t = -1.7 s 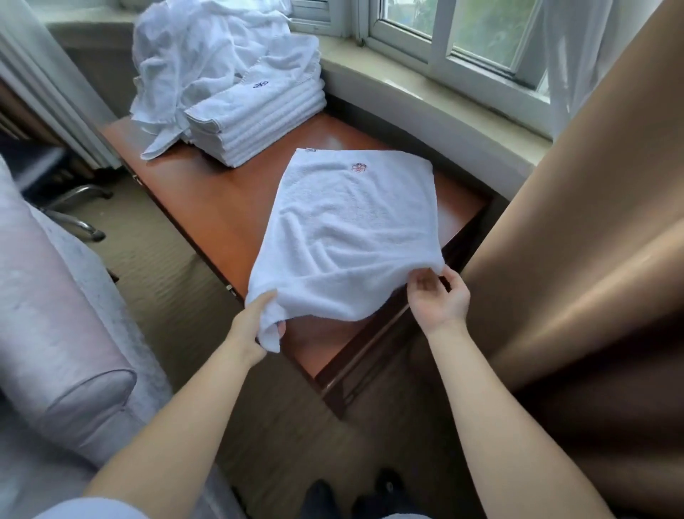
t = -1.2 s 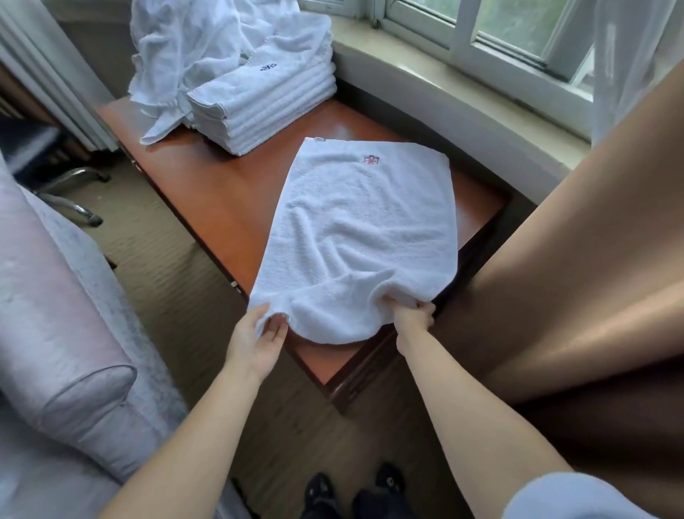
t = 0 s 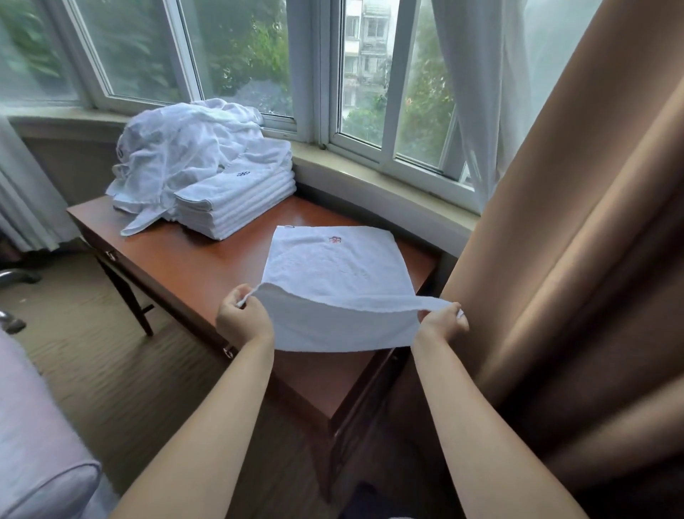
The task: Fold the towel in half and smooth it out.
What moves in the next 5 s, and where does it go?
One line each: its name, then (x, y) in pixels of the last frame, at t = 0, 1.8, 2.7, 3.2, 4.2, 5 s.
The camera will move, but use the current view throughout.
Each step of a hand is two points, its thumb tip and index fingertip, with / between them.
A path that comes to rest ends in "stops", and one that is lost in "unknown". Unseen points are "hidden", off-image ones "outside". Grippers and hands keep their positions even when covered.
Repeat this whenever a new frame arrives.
white towel with small red flower logo: (340, 287) (333, 259) (338, 258) (340, 269) (338, 255) (328, 232)
left hand: (247, 306)/(248, 289) (293, 220)/(289, 221) (282, 243)/(281, 241) (322, 237)/(322, 233) (302, 224)/(292, 227) (235, 170)/(234, 163)
right hand: (453, 308)/(442, 301) (379, 221)/(378, 221) (387, 216)/(386, 223) (381, 233)/(386, 235) (397, 212)/(394, 223) (439, 172)/(429, 188)

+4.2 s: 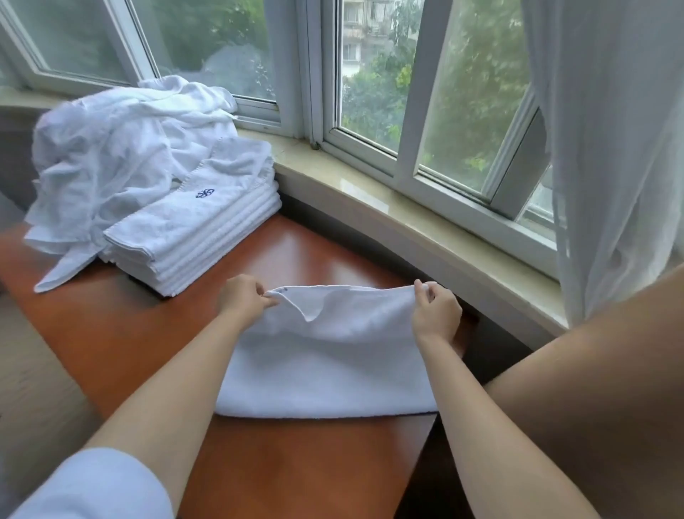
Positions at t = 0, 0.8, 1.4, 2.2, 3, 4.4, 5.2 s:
white towel with small red flower logo: (331, 353) (305, 393) (312, 371) (289, 315) (284, 358) (285, 372) (117, 413)
left hand: (277, 298)/(263, 303) (109, 296)/(100, 290) (118, 307)/(133, 304) (68, 275)/(76, 244) (128, 314)/(133, 296) (197, 410)/(189, 413) (51, 346)/(56, 335)
right hand: (422, 282)/(417, 301) (514, 266)/(493, 292) (459, 216)/(447, 231) (462, 213)/(444, 210) (383, 240)/(387, 251) (378, 369)/(382, 365) (205, 354)/(209, 348)

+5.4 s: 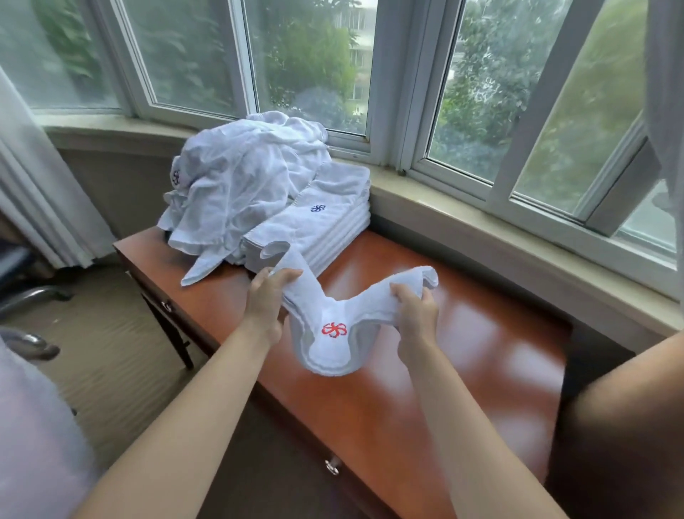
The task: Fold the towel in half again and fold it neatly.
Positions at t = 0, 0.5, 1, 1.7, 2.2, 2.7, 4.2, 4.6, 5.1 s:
white towel with small red flower logo: (337, 326) (292, 216) (248, 177) (238, 172) (244, 173) (298, 186) (305, 202) (297, 209) (306, 216)
left hand: (304, 272)/(295, 267) (276, 172)/(280, 171) (263, 146)/(260, 146) (268, 140)/(264, 145) (289, 139)/(291, 145) (311, 173)/(322, 164) (298, 221)/(314, 220) (304, 212)/(323, 207) (325, 214)/(349, 198)
right hand: (393, 286)/(397, 282) (346, 195)/(349, 192) (305, 170)/(306, 170) (287, 164)/(292, 170) (268, 158)/(276, 162) (276, 214)/(278, 222) (295, 236)/(297, 267) (286, 241)/(288, 276) (307, 227)/(325, 230)

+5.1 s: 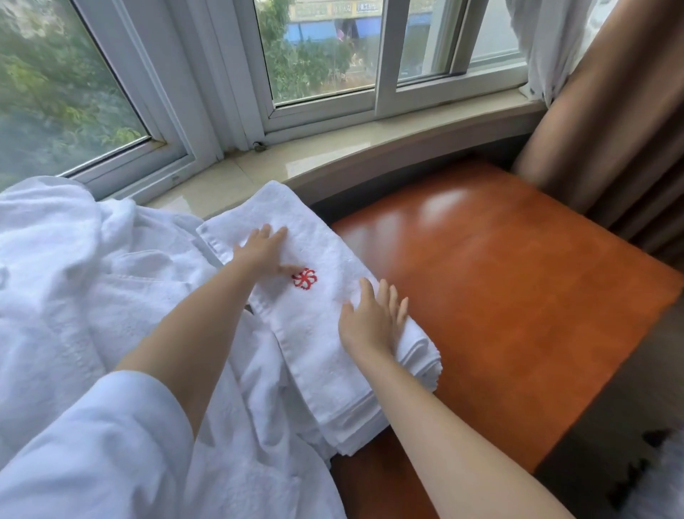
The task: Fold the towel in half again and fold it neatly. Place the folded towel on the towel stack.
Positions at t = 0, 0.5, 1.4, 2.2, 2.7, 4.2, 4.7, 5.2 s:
white towel with larger red flower logo: (53, 305) (53, 305) (205, 351) (146, 368) (157, 311) (302, 267) (376, 244) (420, 245)
left hand: (305, 268)/(283, 224) (307, 271)/(290, 218) (109, 356)/(151, 326) outside outside (235, 291)/(230, 303) (455, 204)/(453, 203) (546, 169)/(551, 172)
right hand: (353, 298)/(366, 275) (350, 302)/(371, 273) (184, 423)/(225, 376) outside unknown

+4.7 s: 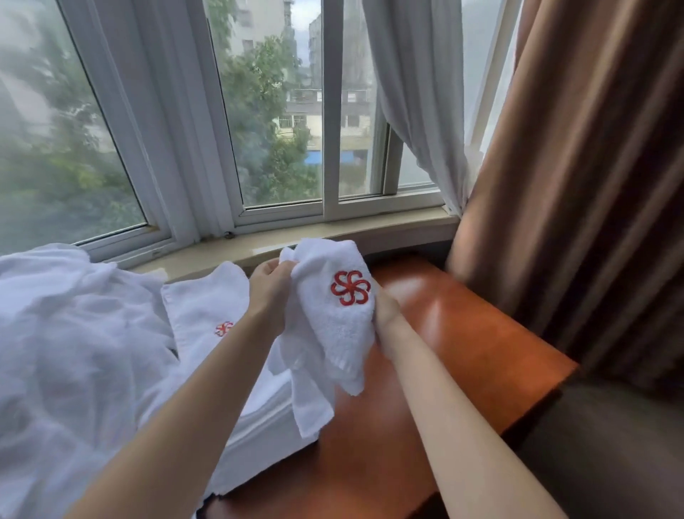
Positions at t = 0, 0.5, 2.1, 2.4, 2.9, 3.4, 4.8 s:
white towel with larger red flower logo: (323, 321) (430, 293) (451, 288) (407, 290) (413, 300) (460, 287) (499, 312)
left hand: (297, 269)/(301, 270) (399, 258)/(401, 259) (388, 276)/(377, 283) (373, 286)/(358, 281) (416, 319)/(416, 335) (460, 307)/(456, 309) (557, 366)/(535, 355)

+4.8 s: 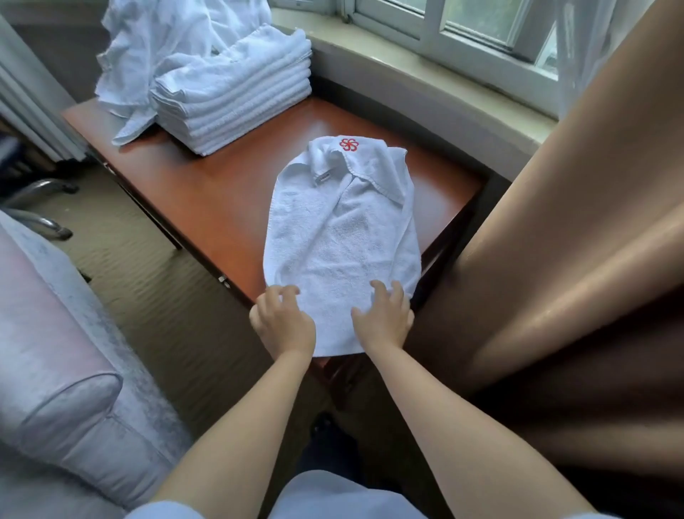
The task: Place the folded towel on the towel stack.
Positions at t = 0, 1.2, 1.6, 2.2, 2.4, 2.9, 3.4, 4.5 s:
white towel with larger red flower logo: (342, 241) (346, 216) (348, 208) (350, 193) (351, 188) (350, 192) (343, 182) (335, 175)
left hand: (289, 319)/(295, 291) (322, 160)/(325, 170) (299, 155)/(296, 155) (315, 146)/(312, 144) (314, 146)/(311, 143) (317, 146)/(316, 147) (297, 136)/(294, 129) (290, 171)/(285, 153)
right hand: (358, 305)/(373, 282) (387, 172)/(386, 184) unknown

